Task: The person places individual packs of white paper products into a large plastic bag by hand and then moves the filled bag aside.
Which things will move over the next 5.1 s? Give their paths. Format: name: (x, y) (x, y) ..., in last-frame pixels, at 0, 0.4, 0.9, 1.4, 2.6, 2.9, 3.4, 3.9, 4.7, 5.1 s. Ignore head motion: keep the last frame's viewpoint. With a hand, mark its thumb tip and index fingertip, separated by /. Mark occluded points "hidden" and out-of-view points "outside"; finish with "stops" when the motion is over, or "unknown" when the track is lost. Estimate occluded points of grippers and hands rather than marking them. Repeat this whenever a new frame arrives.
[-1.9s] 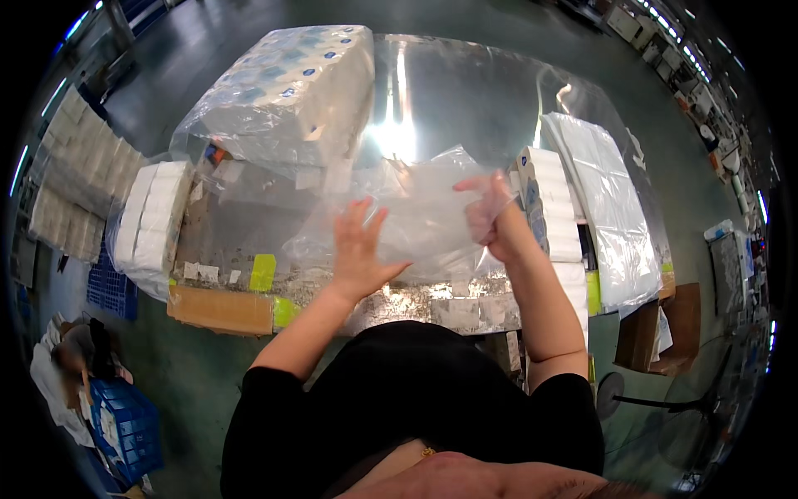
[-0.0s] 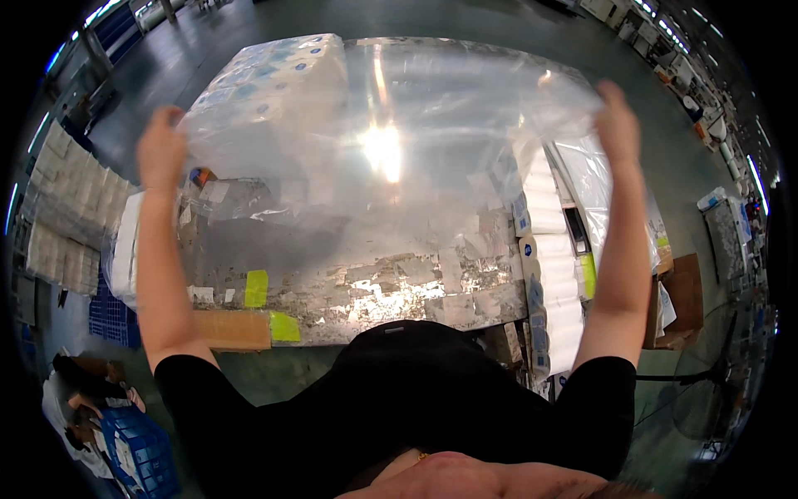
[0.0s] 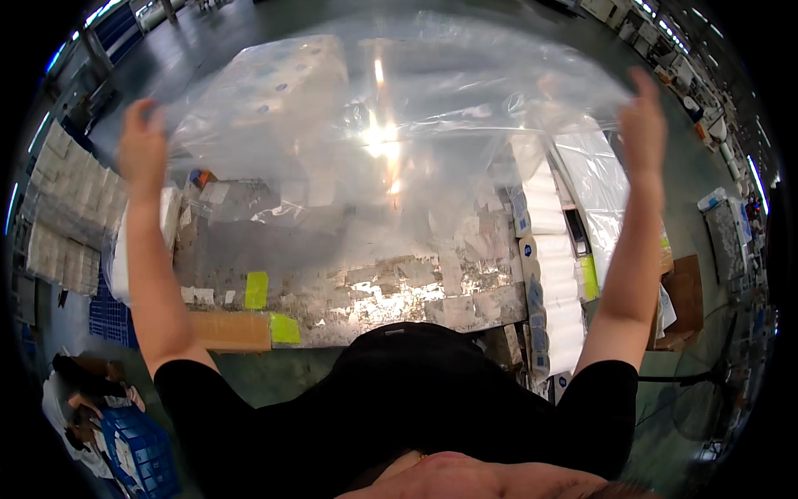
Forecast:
large clear plastic bag: (389, 131) (413, 200) (422, 216) (393, 206) (407, 220) (422, 219) (428, 213) (426, 208) (423, 200) (425, 191)
pack of white paper rolls: (554, 299) (554, 299) (554, 299) (489, 301) (451, 304) (442, 172) (409, 111) stops
pack of white paper rolls: hidden (571, 277) (571, 277) (571, 277) (571, 277) (571, 277) (571, 277) (528, 289) (516, 353) (459, 309)
left hand: (162, 118)/(160, 107) (279, 270)/(285, 265) (325, 295)/(332, 275) (353, 276)/(359, 268) (342, 254)/(362, 242) (383, 319)/(409, 305) (383, 291)/(394, 286) (388, 272)/(397, 272) (385, 246)/(400, 240) (378, 274)/(398, 261)
right hand: (638, 123)/(641, 103) (515, 258)/(518, 237) (546, 288)/(576, 275) (480, 307)/(504, 310) (451, 322)/(434, 314) (425, 218)/(415, 208) (513, 295)/(511, 292) (519, 303)/(529, 295) (508, 378)/(486, 369) (458, 303)/(441, 296)

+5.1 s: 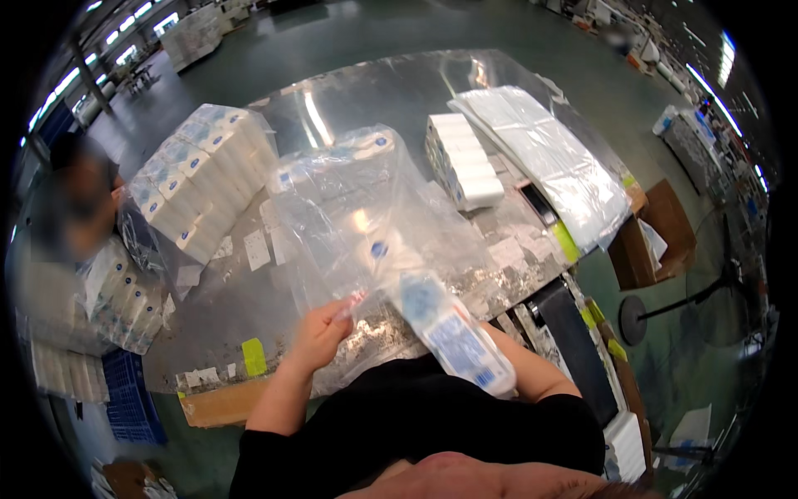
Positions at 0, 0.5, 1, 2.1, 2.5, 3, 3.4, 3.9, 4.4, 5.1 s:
large clear plastic bag: (362, 225) (363, 224) (367, 227) (361, 235) (356, 226) (354, 224) (357, 220) (375, 226) (376, 236) (370, 235)
pack of white paper rolls: (439, 318) (334, 172) stops
pack of white paper rolls: (463, 160) (463, 160) (463, 160) (472, 303) (501, 322) (428, 327) (378, 199) (351, 190) stops
pack of white paper rolls: (623, 447) (623, 447) (623, 447) (623, 447) (623, 447) (623, 447) (623, 447) (623, 447) (514, 228) (486, 299)
left hand: (346, 313)/(360, 295) (360, 308)/(369, 297) (355, 303)/(363, 300) (349, 290)/(363, 283) (336, 290)/(352, 282) (340, 279)/(351, 268) (357, 301)/(368, 286) (354, 315)/(362, 307) (356, 307)/(365, 301) (350, 309)/(358, 305)
right hand: (438, 312)/(421, 311) (387, 336)/(382, 338) (492, 204)/(495, 205) (482, 323)/(482, 310) (530, 336)/(509, 334) (467, 307)/(446, 314) (375, 242)/(365, 244) (509, 261)/(504, 263) (537, 284)/(549, 278) (494, 337)/(491, 330)

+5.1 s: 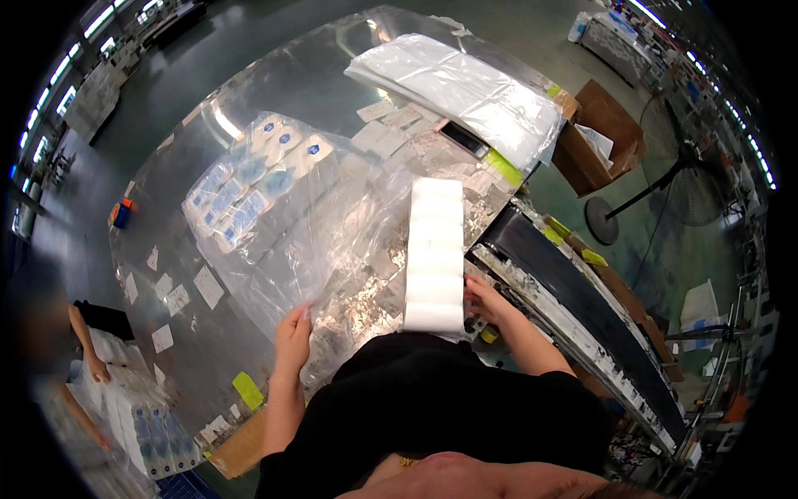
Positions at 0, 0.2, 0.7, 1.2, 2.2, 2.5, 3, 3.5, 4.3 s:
large clear plastic bag: (299, 231) (295, 229) (272, 216) (266, 221) (297, 228) (294, 228) (297, 229) (299, 228) (293, 223)
pack of white paper rolls: (435, 256) (428, 258) (428, 284) (377, 232) (289, 216) stops
left hand: (307, 312)/(314, 304) (312, 305)/(319, 297) (299, 290)/(309, 278) (303, 303)/(310, 288) (308, 310)/(313, 311) stops
right hand: (463, 285)/(458, 279) (443, 273)/(440, 261) (480, 280)/(456, 286) (389, 255)/(373, 260) (408, 270)/(401, 253) stops

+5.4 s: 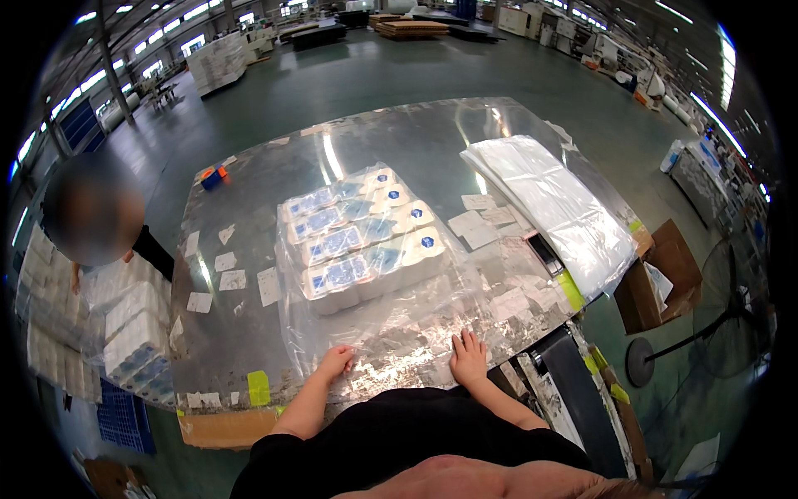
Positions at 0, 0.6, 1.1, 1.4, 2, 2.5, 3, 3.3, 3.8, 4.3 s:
right hand: (455, 354)/(455, 337) (455, 354)/(455, 338) (453, 354)/(453, 337) (451, 354)/(452, 336) (451, 354)/(452, 336) (452, 353)/(452, 336) (454, 353)/(454, 337) (454, 353)/(455, 337) (454, 354)/(454, 337) (474, 347)/(475, 332)

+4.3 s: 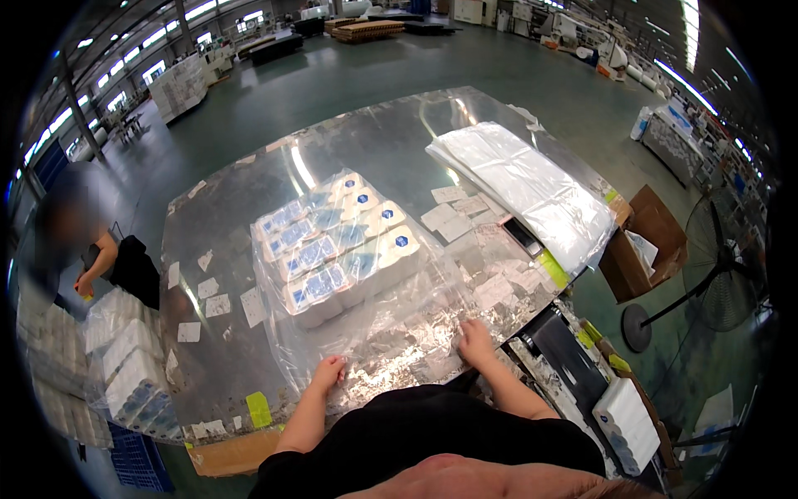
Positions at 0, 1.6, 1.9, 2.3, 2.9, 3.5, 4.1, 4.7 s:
pack of white paper rolls: (626, 425) (542, 289) (501, 279) (474, 342) (490, 346) (453, 324) (318, 296) (318, 296)
left hand: (345, 359)/(347, 362) (337, 358)/(340, 364) (339, 358)/(341, 364) (342, 361)/(344, 365) (349, 337)/(359, 338) (355, 354)/(363, 340) (373, 373)/(381, 364) (366, 369)/(369, 365)
right hand: (465, 338)/(463, 324) (566, 332)/(563, 335) (493, 341)/(492, 347) (492, 369)/(490, 364) (513, 364)/(495, 364) (449, 341)/(433, 341) (442, 291)/(439, 287) (459, 277)/(456, 282)

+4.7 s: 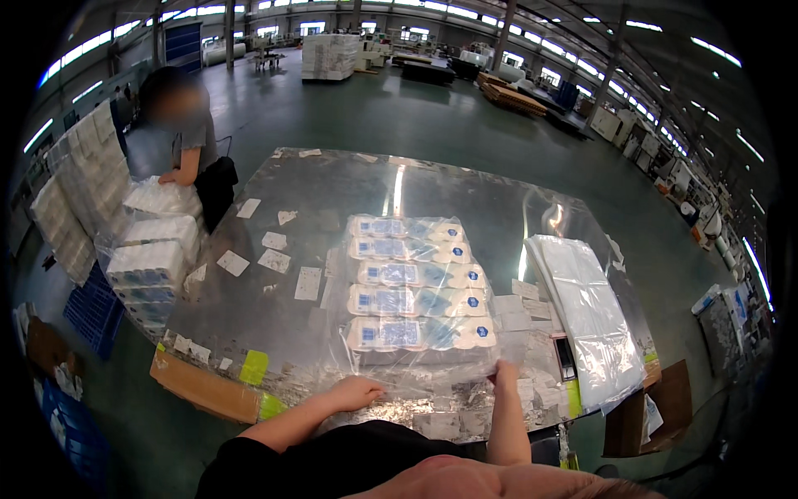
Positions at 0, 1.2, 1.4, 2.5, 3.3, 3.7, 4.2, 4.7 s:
large clear plastic bag: (414, 306) (381, 288) (380, 292) (364, 299) (368, 301) (372, 305) (402, 306) (404, 301)
pack of white paper rolls: hidden hidden hidden (561, 464) (521, 372) (487, 421) (504, 421) (436, 423)
left hand: (376, 396)/(379, 393) (349, 350)/(352, 348) (336, 356)/(336, 359) (337, 357)/(332, 361) (337, 364)/(332, 367) (338, 370)/(331, 372) (371, 353)/(372, 358) (363, 348)/(364, 352)
right hand: (491, 362)/(486, 365) (415, 363)/(419, 362) (439, 378)/(440, 382) outside (487, 425)/(483, 429) (482, 453)/(474, 448) (505, 448)/(489, 438) (458, 430)/(439, 426)

